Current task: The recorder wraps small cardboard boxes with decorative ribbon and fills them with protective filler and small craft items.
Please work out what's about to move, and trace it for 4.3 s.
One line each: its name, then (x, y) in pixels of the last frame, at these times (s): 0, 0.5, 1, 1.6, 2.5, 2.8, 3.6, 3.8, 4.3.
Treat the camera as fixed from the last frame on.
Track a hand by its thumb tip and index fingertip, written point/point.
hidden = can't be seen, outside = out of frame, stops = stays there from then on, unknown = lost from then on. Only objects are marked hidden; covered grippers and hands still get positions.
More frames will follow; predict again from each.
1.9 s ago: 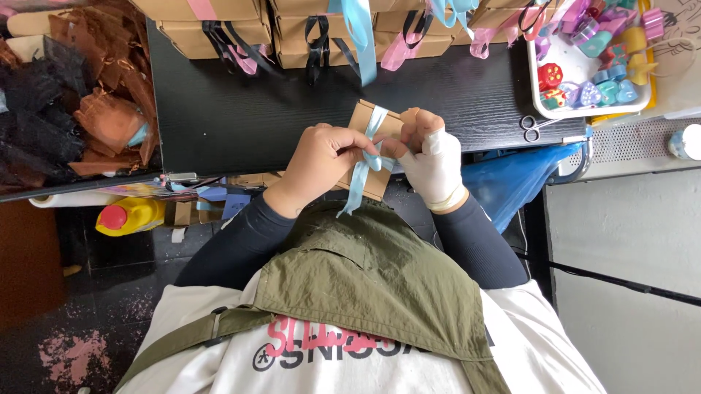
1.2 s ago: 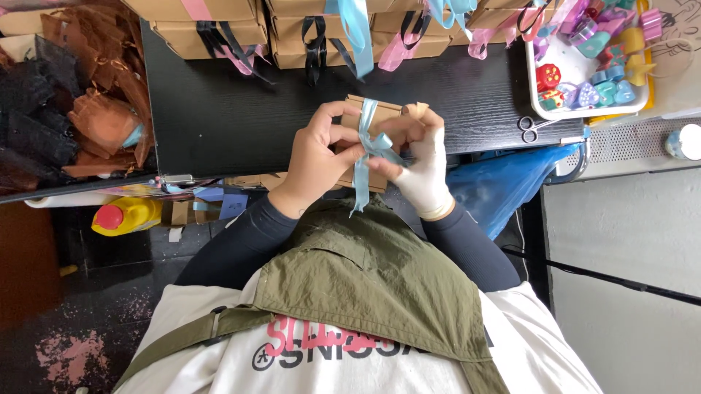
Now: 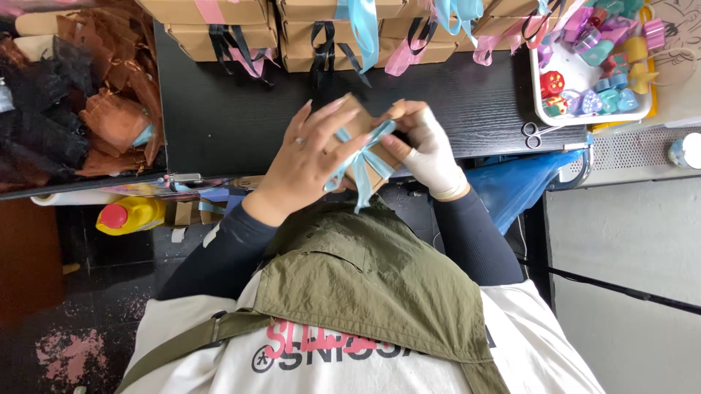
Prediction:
cardboard box tied with light blue ribbon: (359, 148) (325, 167) outside outside outside outside outside outside outside
light blue satin ribbon: (359, 151) (325, 166) outside outside outside outside outside outside outside
left hand: (347, 166)/(363, 134) (337, 183)/(345, 120) (230, 34)/outside outside outside outside outside outside outside
right hand: (386, 136)/(397, 113) (408, 140)/(418, 98) (437, 127)/(439, 106) (449, 117)/(449, 101) (292, 136)/(281, 107) (246, 96)/(237, 63) (258, 59)/(238, 39) (250, 77)/(236, 61) (237, 76)/(215, 59)

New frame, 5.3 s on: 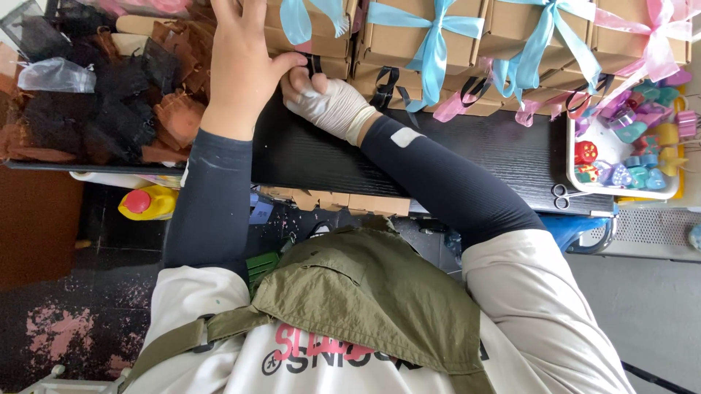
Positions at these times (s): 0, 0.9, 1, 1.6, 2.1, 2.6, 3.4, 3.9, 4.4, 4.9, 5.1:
cardboard box tied with light blue ribbon: (307, 14) (305, 18) (304, 16) (306, 16) (321, 23) stops
light blue satin ribbon: (300, 11) (303, 15) (303, 13) (301, 12) (318, 25) stops
left hand: (299, 58)/outside (282, 61)/outside (287, 65)/outside (294, 71)/outside (301, 79)/(232, 16) (359, 140)/(358, 121) (393, 117)/(403, 84) (393, 88)/(416, 61) (394, 55)/(420, 47) (396, 54)/(416, 52) (389, 57)/(412, 51)
right hand: (298, 90)/(296, 86) (297, 97)/(289, 88) (300, 101)/(296, 96) (310, 126)/(291, 106) (342, 183)/(329, 172) (384, 136)/(400, 100) (433, 94)/(433, 76) (432, 134)/(438, 119) (384, 86)/(406, 78) (392, 96)/(407, 97) (389, 100)/(404, 104)

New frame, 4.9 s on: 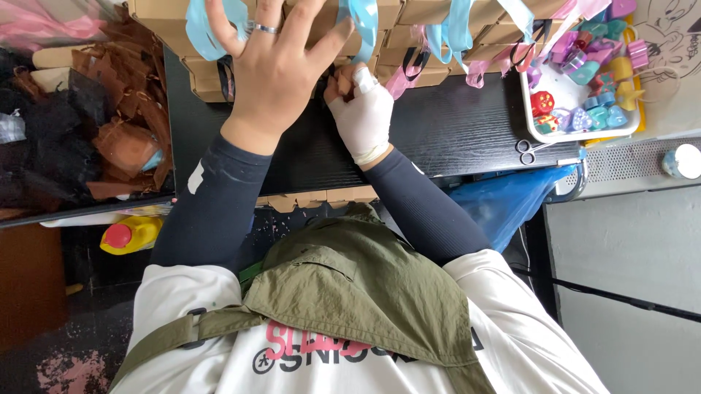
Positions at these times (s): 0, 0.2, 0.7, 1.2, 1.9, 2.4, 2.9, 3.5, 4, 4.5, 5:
open cardboard box with flap lid: hidden hidden hidden hidden hidden (422, 215) (468, 216) (354, 130) (344, 123) stops
blue plastic bag: (502, 205) (502, 205) (502, 205) (502, 205) (502, 205) (502, 205) (502, 205) (502, 205) (490, 213) (490, 205) (488, 206)
left hand: (316, 36)/(335, 30) (311, 41)/(332, 30) (325, 132)/(334, 130) (336, 172)/(340, 169) (330, 164)/(334, 158) (343, 182)/(348, 177) (424, 261)/(429, 241) (345, 182)/(333, 125) (377, 247)/(382, 241) (397, 209)/(399, 196) (401, 220)/(404, 205)
right hand: (332, 80)/(345, 78) (329, 85)/(344, 85) (385, 134)/(391, 136) (417, 213)/(421, 220) (389, 200)/(399, 196) (428, 210)/(434, 208) (500, 225)/(515, 218) (496, 198)/(556, 212) (443, 193)/(434, 190) (426, 209)/(426, 198) (414, 215)/(416, 211)

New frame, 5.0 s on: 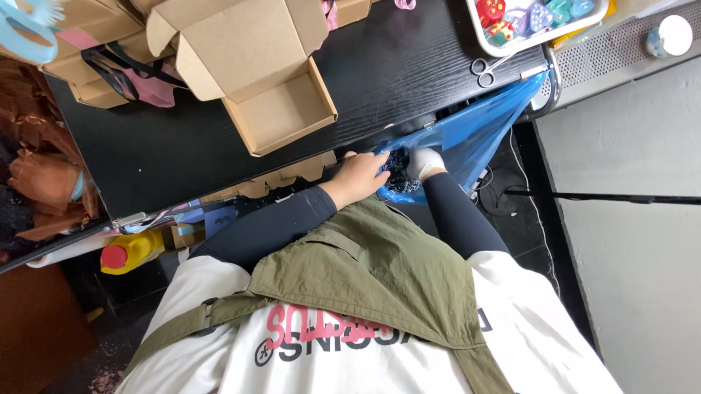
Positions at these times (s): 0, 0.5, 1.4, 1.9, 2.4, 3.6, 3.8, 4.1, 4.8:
blue plastic bag: (460, 137) (463, 137) (469, 138) (454, 137) (456, 143) (383, 162) stops
bunch of dark shredded paper filler: hidden (404, 159) (420, 148) (467, 149) (545, 135) (344, 180) (345, 157) (313, 149) (290, 188)
left hand: (387, 174)/(388, 157) (395, 174)/(391, 146) (392, 173)/(390, 169) (381, 171)/(381, 174) (381, 174)/(379, 176) (316, 114)/(369, 94) (303, 122)/(365, 108) (282, 123)/(303, 127) (226, 129)/(254, 65)
right hand: (411, 163)/(413, 159) (409, 164)/(411, 154) (420, 151)/(427, 127) (495, 147)/(473, 134) (552, 123)/(571, 110) (344, 207)/(331, 142) (350, 175)/(330, 153) (345, 169)/(337, 151) (296, 211)/(277, 162)

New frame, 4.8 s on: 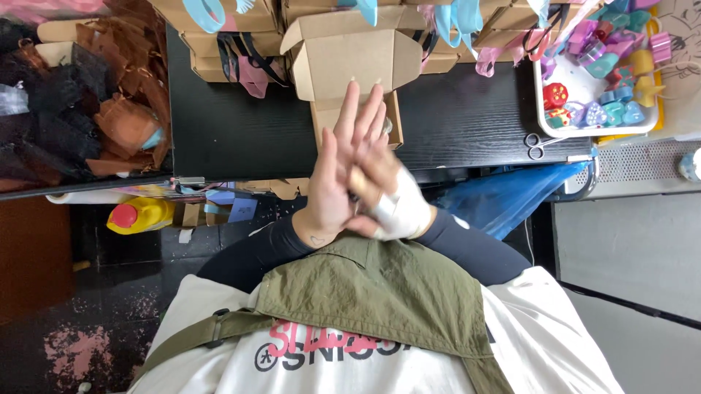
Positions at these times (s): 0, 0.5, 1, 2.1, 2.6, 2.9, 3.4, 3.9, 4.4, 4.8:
open cardboard box with flap lid: (350, 88) (350, 88) (350, 88) (363, 109) stops
bunch of dark shredded paper filler: (355, 195) (362, 160) (360, 126) (358, 138) (365, 137) (365, 142) (358, 137) (363, 134) (357, 133) (351, 136)
left hand: (322, 128)/(357, 82) (320, 136)/(362, 88) (364, 140)/(360, 106) (335, 194)/(334, 154) (360, 194)/(342, 163) (340, 188)/(348, 147) (349, 183)/(333, 152) (360, 183)/(346, 150) (346, 175)/(332, 163) (344, 171)/(336, 161)
right hand: (348, 217)/(349, 169) (375, 162)/(369, 124) (396, 150)/(422, 118) (370, 207)/(366, 135) (375, 207)/(363, 132) (401, 198)/(393, 126) (383, 205)/(365, 139) (374, 206)/(360, 141) (369, 197)/(368, 149) (360, 187)/(358, 121)

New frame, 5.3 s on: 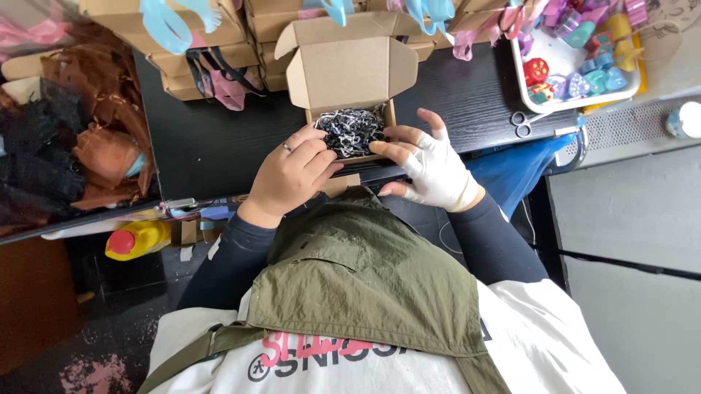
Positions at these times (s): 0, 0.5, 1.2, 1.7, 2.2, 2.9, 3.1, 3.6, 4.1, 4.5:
magenta star-shaped toy stamp: hidden hidden hidden hidden hidden (536, 79) (467, 133) (437, 127) stops
left hand: (338, 165)/(332, 155) (349, 174)/(342, 141) (349, 176)/(337, 137) (345, 177)/(332, 137) (348, 177)/(333, 139) (344, 175)/(327, 136) (343, 176)/(327, 137) (272, 156)/(269, 151) (125, 132)/(65, 124) (57, 126)/(15, 115)
right hand: (377, 196)/(379, 146) (582, 52)/(612, 5) (567, 46)/(597, 2) (406, 152)/(420, 105) (572, 50)/(592, 7) (530, 93)/(556, 48) (461, 146)/(477, 101) (421, 170)/(449, 91) (408, 171)/(436, 94) (408, 170)/(434, 98)

